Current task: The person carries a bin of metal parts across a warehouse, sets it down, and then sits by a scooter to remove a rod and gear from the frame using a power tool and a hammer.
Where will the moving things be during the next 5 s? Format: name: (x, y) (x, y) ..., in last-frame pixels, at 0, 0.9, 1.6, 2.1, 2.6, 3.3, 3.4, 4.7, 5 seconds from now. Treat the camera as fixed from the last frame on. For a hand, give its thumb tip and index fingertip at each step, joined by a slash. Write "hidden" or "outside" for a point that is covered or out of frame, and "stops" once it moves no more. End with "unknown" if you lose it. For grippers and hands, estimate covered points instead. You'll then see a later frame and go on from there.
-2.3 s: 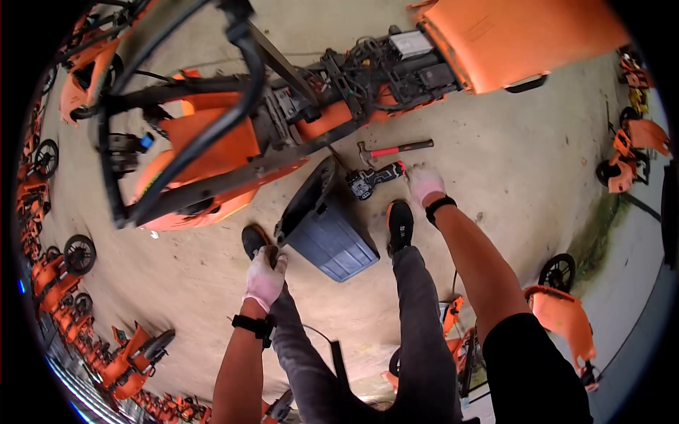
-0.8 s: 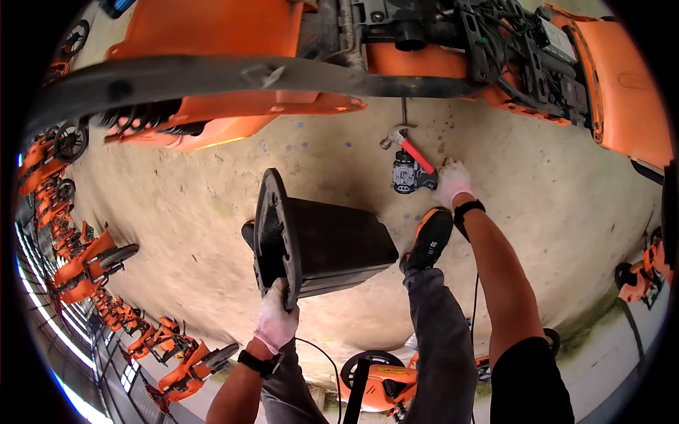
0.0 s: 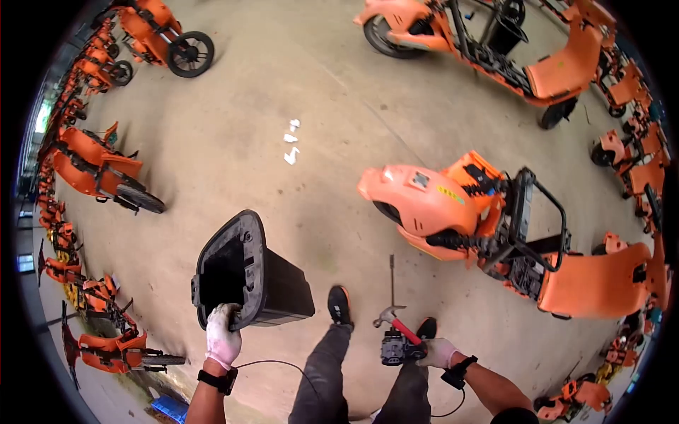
black plastic bin: (249, 276) (371, 18) (465, 31) (474, 75) (468, 113) (472, 111) stops
red-handled claw hammer: (403, 329) (511, 35) (565, 13) (576, 88) (548, 128) (525, 145) (524, 146) (534, 164) hidden
cordless impact driver with long bit: (397, 347) (493, 1) outside (565, 70) (540, 114) (518, 133) (517, 133) (533, 134) (543, 126)
left hand: (234, 320)/(239, 306) (349, 12)/(365, 16) (465, 17)/(472, 25) (482, 62)/(485, 68) (476, 100)/(479, 105) (478, 90)/(472, 95) (476, 85)/(471, 90) (477, 60)/(474, 63) (477, 59)/(476, 63)
right hand: (418, 361)/(421, 344) (480, 59)/(484, 67) (544, 16)/(547, 22) (568, 95)/(567, 99) (539, 134)/(539, 138) (512, 151)/(512, 155) (513, 152)/(514, 157) (510, 158)/(515, 162) (528, 148)/(530, 149)

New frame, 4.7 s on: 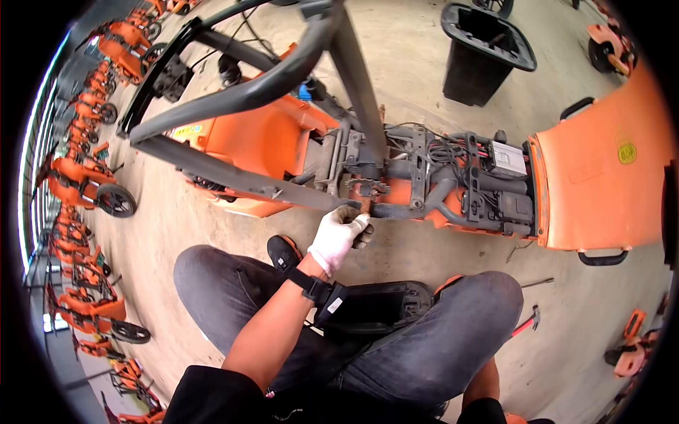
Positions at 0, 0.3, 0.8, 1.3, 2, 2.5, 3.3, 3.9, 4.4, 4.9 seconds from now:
cordless impact driver with long bit: (533, 283) (544, 306) (571, 392) (575, 363) (392, 213) (322, 186) (328, 173) (291, 191) (571, 322) (553, 349)
rusty metal axle rod: (370, 178) (373, 171) (379, 162) (381, 166) (386, 164) (387, 165) (381, 165) (382, 164) (379, 163) (373, 162)
left hand: (367, 212)/(366, 216) (367, 210)/(370, 214) (369, 210)/(369, 202) (369, 213)/(374, 214) (373, 214)/(375, 214) (373, 217)/(375, 215) (371, 216)/(373, 216) (371, 215)/(373, 214) stops
right hand: (482, 318)/(493, 317) (504, 333)/(512, 329) (557, 389)/(565, 373) (590, 342)/(589, 320) (520, 257)/(516, 227) (499, 239)/(494, 212) (493, 238)/(490, 222) (488, 246)/(484, 220) (608, 338)/(600, 298) (543, 362)/(553, 351)

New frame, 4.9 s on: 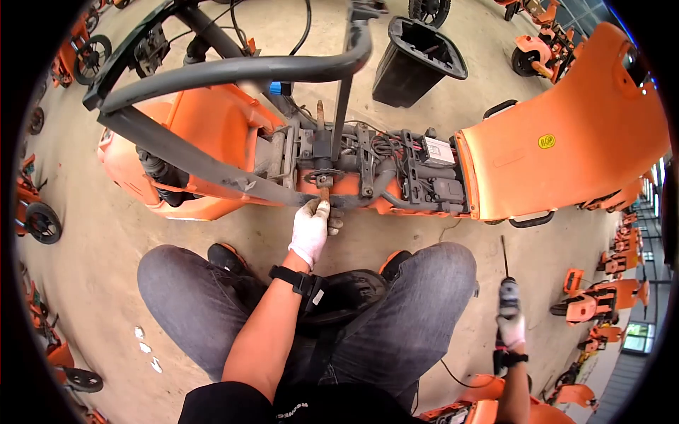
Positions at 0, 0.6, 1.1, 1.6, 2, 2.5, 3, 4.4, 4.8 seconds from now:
cordless impact driver with long bit: (508, 297) (461, 300) stops
rusty metal axle rod: (323, 157) (326, 160) (327, 156) (334, 149) (330, 152) stops
small metal sprocket gear: (324, 176) (324, 176) (324, 176) (324, 176) (325, 173) (325, 179) (319, 178) (378, 194) (464, 193)
left hand: (325, 198)/(332, 201) (325, 200)/(331, 207) (323, 189)/(330, 196) (323, 196)/(315, 187) (324, 188)/(321, 162) (323, 191)/(322, 170) (326, 183)/(324, 167) (316, 197)/(313, 191) (328, 179)/(318, 178)
right hand: (501, 313)/(506, 302) (441, 281)/(442, 278) (453, 303)/(463, 303) (441, 311)/(444, 315) (443, 312)/(445, 313) (459, 286)/(463, 284) (462, 173)/(462, 155) (393, 187)/(387, 182) (480, 190)/(474, 190)

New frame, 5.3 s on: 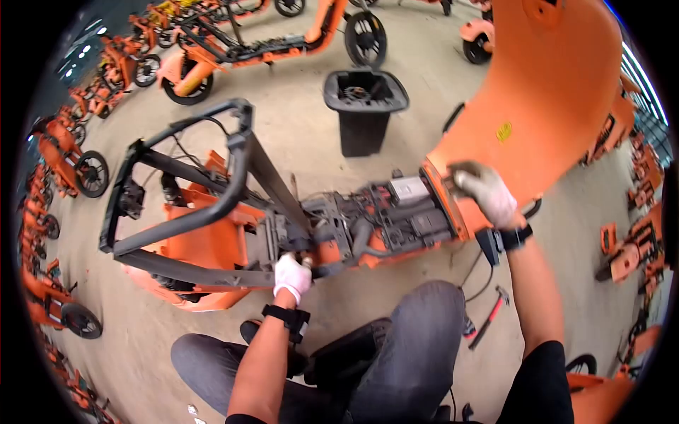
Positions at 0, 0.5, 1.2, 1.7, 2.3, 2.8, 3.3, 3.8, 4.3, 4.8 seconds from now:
red-handled claw hammer: (491, 314) (497, 309) (499, 310) (496, 318) (304, 146) (293, 124) (285, 106) (294, 128) (303, 150) (312, 170)
rusty metal axle rod: (300, 231) (303, 232) (305, 247) (300, 241) (295, 244) stops
left hand: (305, 255)/(300, 257) (306, 255)/(303, 259) (315, 279)/(313, 285) (314, 277)/(311, 276) (313, 281)/(308, 278) stops
right hand: (463, 173)/(453, 168) (488, 317)/(490, 316) (487, 326)/(488, 327) (507, 340)/(512, 338) (356, 135)/(373, 124) (345, 116)/(345, 110) (336, 111)/(336, 104) (335, 109)/(336, 102) (344, 108)/(344, 101) (356, 105)/(357, 97)

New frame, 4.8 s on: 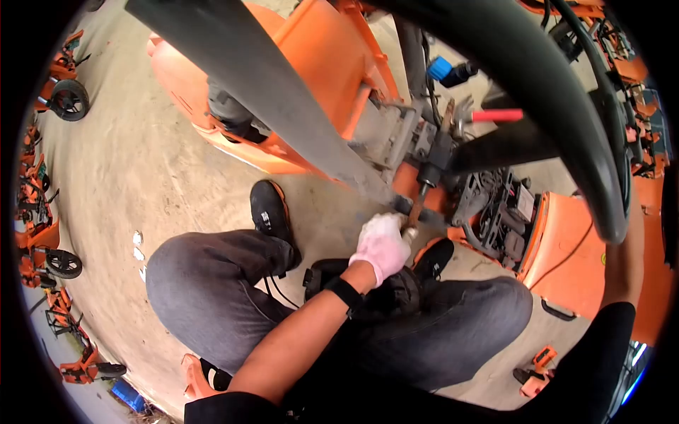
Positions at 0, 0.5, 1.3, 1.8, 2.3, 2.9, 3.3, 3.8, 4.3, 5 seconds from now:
red-handled claw hammer: (494, 116) hidden hidden (548, 279) (470, 331) (457, 319) stops
cordless impact driver with long bit: (504, 362) (504, 362) (504, 362) (504, 362) (504, 362) (504, 362) (504, 362) (504, 362) (504, 362) (534, 331)
rusty metal axle rod: (431, 172) (429, 173) (417, 205) (417, 206) (414, 222) (416, 237) (428, 316) (617, 228) (610, 157) hidden
left hand: (410, 226)/(404, 220) (410, 228)/(402, 221) (401, 261)/(391, 248) (411, 232)/(410, 238) (406, 265)/(403, 267) (408, 274)/(404, 280) (406, 376)/(387, 377) (606, 252)/(589, 256) (621, 154)/(617, 151) (601, 176)/(591, 175)
right hand: (573, 120)/(574, 111) (575, 125)/(576, 116) (580, 127)/(582, 117) (544, 317)/(549, 326) (457, 345)/(450, 352) (439, 326)/(435, 330) (431, 326)/(431, 330) (434, 328)/(434, 330) (432, 330)/(434, 331) (439, 326)/(438, 331)

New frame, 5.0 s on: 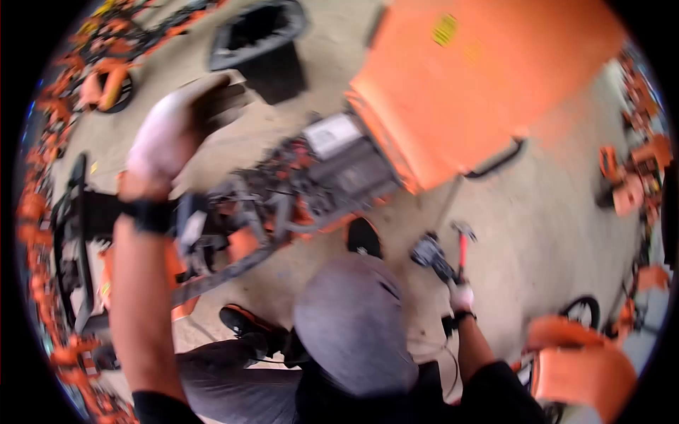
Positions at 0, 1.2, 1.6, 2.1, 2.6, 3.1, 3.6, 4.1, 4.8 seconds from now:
black plastic bin: (295, 350) (297, 341) (315, 323) (323, 328) (248, 361) (180, 394) (103, 403) hidden hidden
red-handled claw hammer: (463, 252) (437, 246) hidden hidden hidden (376, 387) outside (114, 407) (79, 349)
cordless impact driver with long bit: (431, 254) (387, 330) (317, 247) (268, 347) outside outside hidden hidden hidden
left hand: (211, 79)/(234, 78) (285, 345)/(280, 331) (313, 355)/(309, 346) (321, 350)/(325, 351) (268, 401)/(265, 393) outside outside/(114, 422) unknown
right hand: (450, 277)/(458, 279) (434, 270)/(446, 253) (437, 277)/(448, 265) (485, 299)/(492, 289) (545, 317)/(549, 311) outside outside outside (80, 379)/(84, 386)

